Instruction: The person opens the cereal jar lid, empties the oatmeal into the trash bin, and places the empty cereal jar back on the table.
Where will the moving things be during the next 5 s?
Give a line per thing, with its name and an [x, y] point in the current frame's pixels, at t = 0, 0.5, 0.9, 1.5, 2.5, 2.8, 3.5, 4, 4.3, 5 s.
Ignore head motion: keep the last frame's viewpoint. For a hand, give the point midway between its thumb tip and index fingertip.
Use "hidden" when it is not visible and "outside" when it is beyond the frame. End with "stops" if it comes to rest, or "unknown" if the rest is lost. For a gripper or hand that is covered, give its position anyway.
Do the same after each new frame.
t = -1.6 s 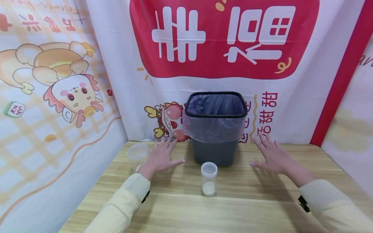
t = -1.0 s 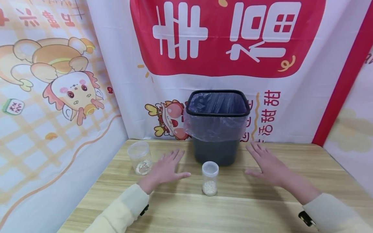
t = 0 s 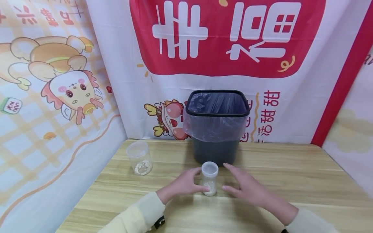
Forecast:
translucent round jar lid: [210, 168] [210, 168] [211, 169] [216, 170] [222, 168] [224, 170] [225, 172] [223, 171] [221, 166] [219, 166]
left hand: [205, 179] [208, 183] [210, 183] [211, 183] [211, 183] [212, 184] [212, 187] [211, 189] [210, 183] [209, 182]
right hand: [220, 174] [213, 175] [210, 174] [212, 170] [214, 165] stops

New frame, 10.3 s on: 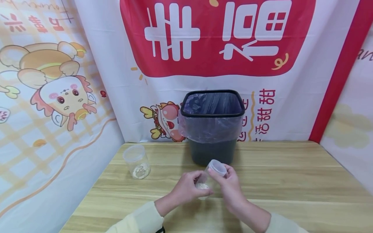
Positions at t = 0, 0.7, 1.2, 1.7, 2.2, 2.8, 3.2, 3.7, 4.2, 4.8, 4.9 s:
translucent round jar lid: [217, 168] [217, 166] [217, 166] [216, 165] [216, 165] [216, 165] [217, 164] [218, 166] [219, 166] [230, 156] [232, 155]
right hand: [211, 167] [211, 167] [211, 166] [210, 167] [211, 165] [209, 166] [210, 166] [213, 165] [213, 165] [224, 155] [226, 155]

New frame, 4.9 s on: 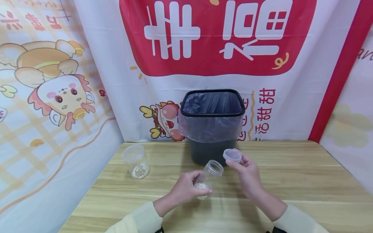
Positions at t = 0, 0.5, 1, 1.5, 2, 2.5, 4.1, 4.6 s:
clear plastic cereal jar: [208, 179] [208, 180] [207, 181] [206, 182] [205, 184] [205, 186] stops
translucent round jar lid: [232, 155] [242, 154] [251, 154] [259, 156] [264, 158] hidden hidden hidden
right hand: [227, 154] [236, 153] [246, 152] [255, 155] [261, 158] [264, 160] unknown

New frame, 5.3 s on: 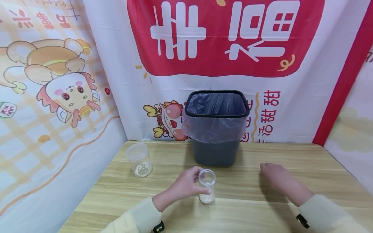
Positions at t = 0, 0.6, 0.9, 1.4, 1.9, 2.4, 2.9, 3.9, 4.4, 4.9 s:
clear plastic cereal jar: [207, 186] [207, 186] [208, 184] [214, 181] [217, 181] [220, 181] [227, 178] [241, 168] [248, 159] [256, 141]
left hand: [205, 183] [206, 182] [207, 179] [209, 176] [213, 176] [215, 177] [210, 169] [200, 114] [199, 111] [198, 111]
right hand: [265, 173] [251, 175] [238, 176] [222, 182] [215, 184] [216, 184] [223, 182] [238, 172] [244, 164] [251, 147]

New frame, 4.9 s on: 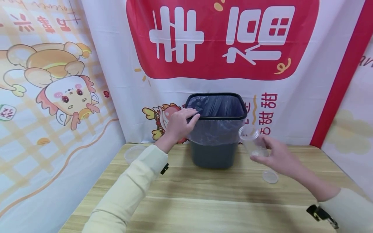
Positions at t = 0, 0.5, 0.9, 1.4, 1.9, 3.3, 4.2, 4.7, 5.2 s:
clear plastic cereal jar: [254, 143] [260, 114] [252, 96] [239, 92] [236, 95] [229, 99] [226, 100] stops
right hand: [249, 149] [256, 121] [251, 103] [241, 95] [240, 95] [232, 95] [222, 97] [220, 99] [221, 100]

